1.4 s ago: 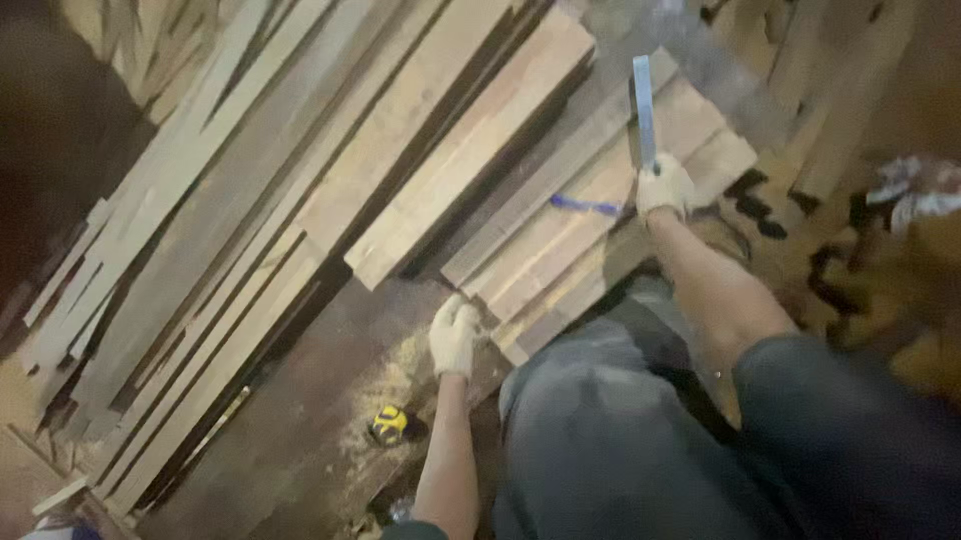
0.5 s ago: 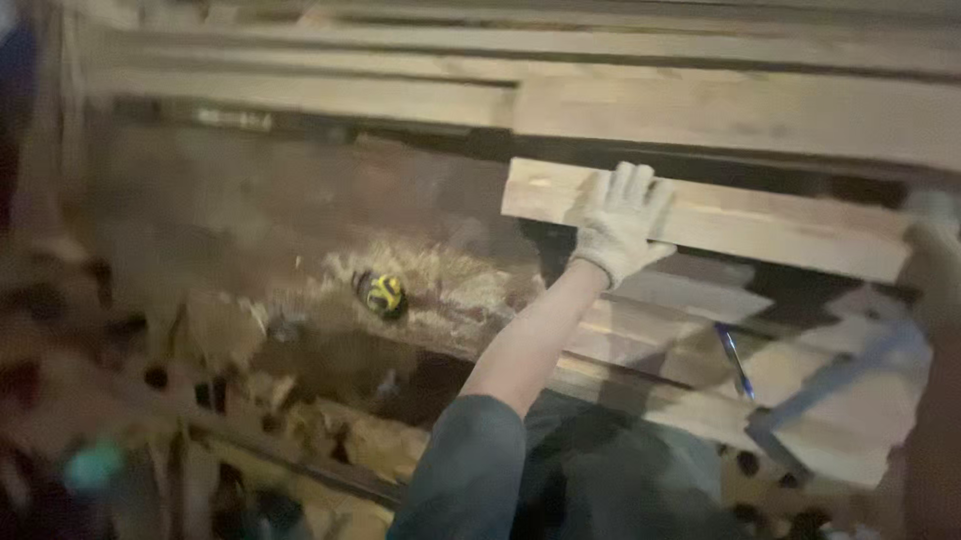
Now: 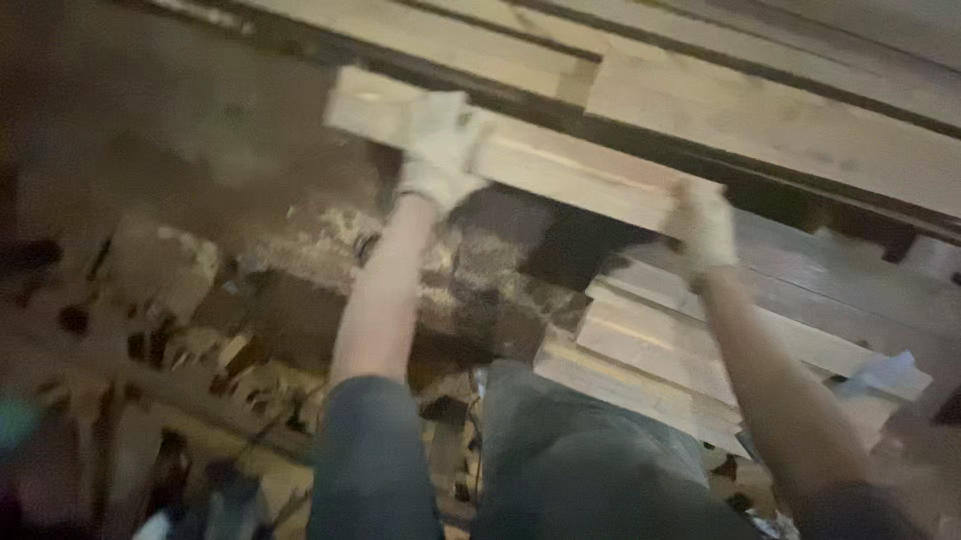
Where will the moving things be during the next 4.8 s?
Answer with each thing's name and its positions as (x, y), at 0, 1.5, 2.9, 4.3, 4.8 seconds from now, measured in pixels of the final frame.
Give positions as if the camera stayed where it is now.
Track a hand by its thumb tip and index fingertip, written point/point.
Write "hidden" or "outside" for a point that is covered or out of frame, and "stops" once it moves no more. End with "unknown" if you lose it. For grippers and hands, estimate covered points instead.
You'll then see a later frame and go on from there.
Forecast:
metal try square: (871, 378) (878, 392) (414, 282) (423, 283) (423, 283)
blue pen: hidden (735, 352) (376, 251) hidden hidden
stack of pale wooden boards: (510, 154) (457, 110) stops
bundle of pinkish and grey boards: (743, 345) (743, 345) (743, 345) (773, 345) (833, 352)
left hand: (485, 186)/(481, 126) (745, 372)/(740, 363) (379, 267)/(380, 268) (619, 315)/(604, 301) (667, 315)/(658, 292)
right hand: (682, 184)/(675, 196) (806, 428)/(820, 434) (438, 302)/(438, 288) (885, 411)/(895, 424) (956, 408)/(953, 419)

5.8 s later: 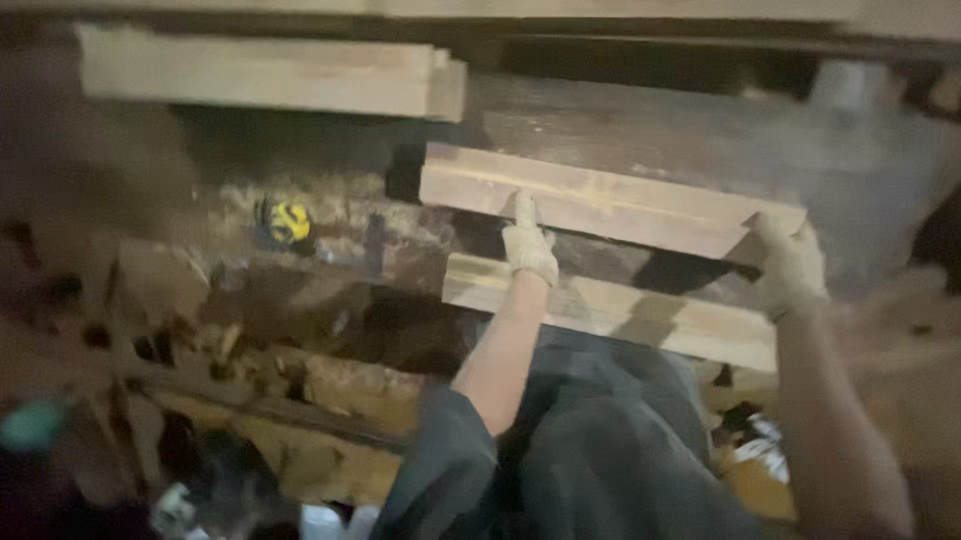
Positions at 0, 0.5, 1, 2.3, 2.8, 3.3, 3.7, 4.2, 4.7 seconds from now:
bundle of pinkish and grey boards: (608, 202) (348, 157) (254, 129) (269, 141) stops
wide tan wooden board: outside outside outside outside outside (450, 131) (288, 141) (242, 170) (242, 170)
left hand: (525, 193)/(525, 196) (353, 161)/(373, 172) (252, 129)/(279, 141) (455, 164)/(415, 167) (451, 190)/(437, 209) (460, 180)/(435, 176) (370, 250)/(358, 237) (258, 247)/(261, 238) (378, 243)/(357, 214)
right hand: (761, 217)/(767, 214) (502, 181)/(523, 155) (400, 153)/(456, 122) (589, 197)/(599, 153) (575, 12)/outside (471, 200)/(442, 119) (263, 167)/(236, 141) (338, 259)/(343, 247) (528, 455)/(540, 455)

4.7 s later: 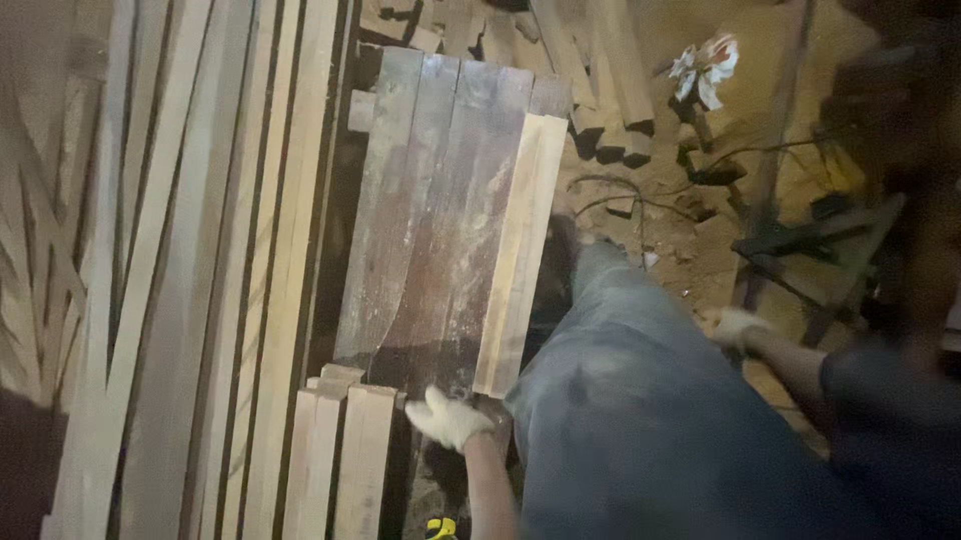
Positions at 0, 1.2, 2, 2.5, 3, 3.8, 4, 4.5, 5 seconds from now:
reddish wooden boards: hidden hidden outside outside (498, 163) (502, 193) stops
yellowish wooden boards: (520, 255) (520, 255) (520, 255) (520, 255) (520, 255) (520, 255) (520, 255) (554, 231) (552, 210)
left hand: (432, 391)/(413, 404) (559, 47)/(549, 52) (571, 24)/(559, 19) (566, 111)/(565, 118) (446, 291)/(441, 286) (454, 324)/(456, 332) (463, 337)/(465, 342) (472, 345)/(475, 343) (466, 345)/(469, 344)
right hand: (702, 317)/(711, 305) (603, 81)/(624, 70) outside (640, 14)/(602, 25) (492, 231)/(499, 244) (548, 93)/(559, 82) (550, 95)/(556, 84) (594, 89)/(587, 90) (597, 86)/(596, 85)

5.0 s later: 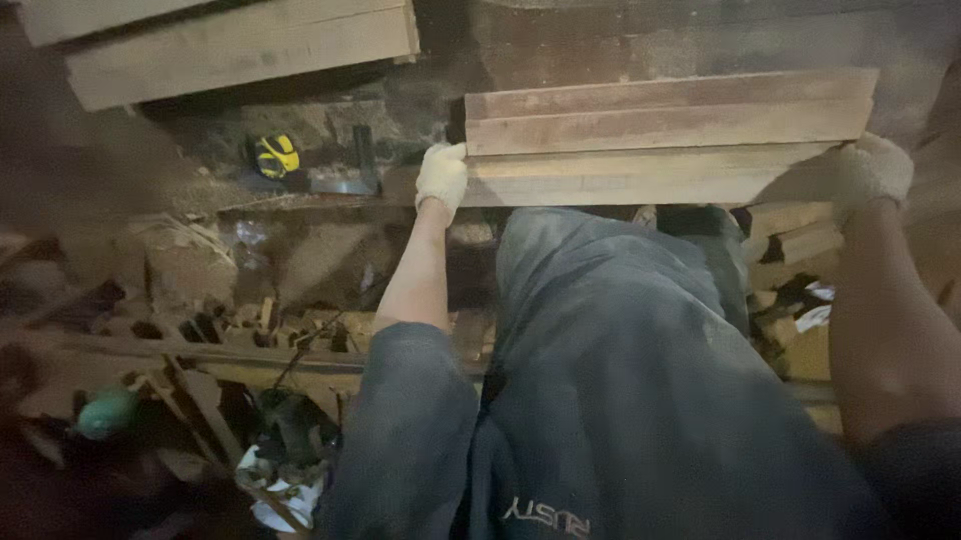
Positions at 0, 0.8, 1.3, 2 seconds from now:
yellowish wooden boards: (658, 175) (652, 184) (635, 180) (640, 178)
left hand: (463, 152)/(465, 153) (466, 221)/(463, 154) (477, 206)/(472, 153) (480, 217)/(466, 153)
right hand: (844, 166)/(843, 163) (828, 169)/(829, 155) (821, 166)/(828, 151) (815, 198)/(814, 198)

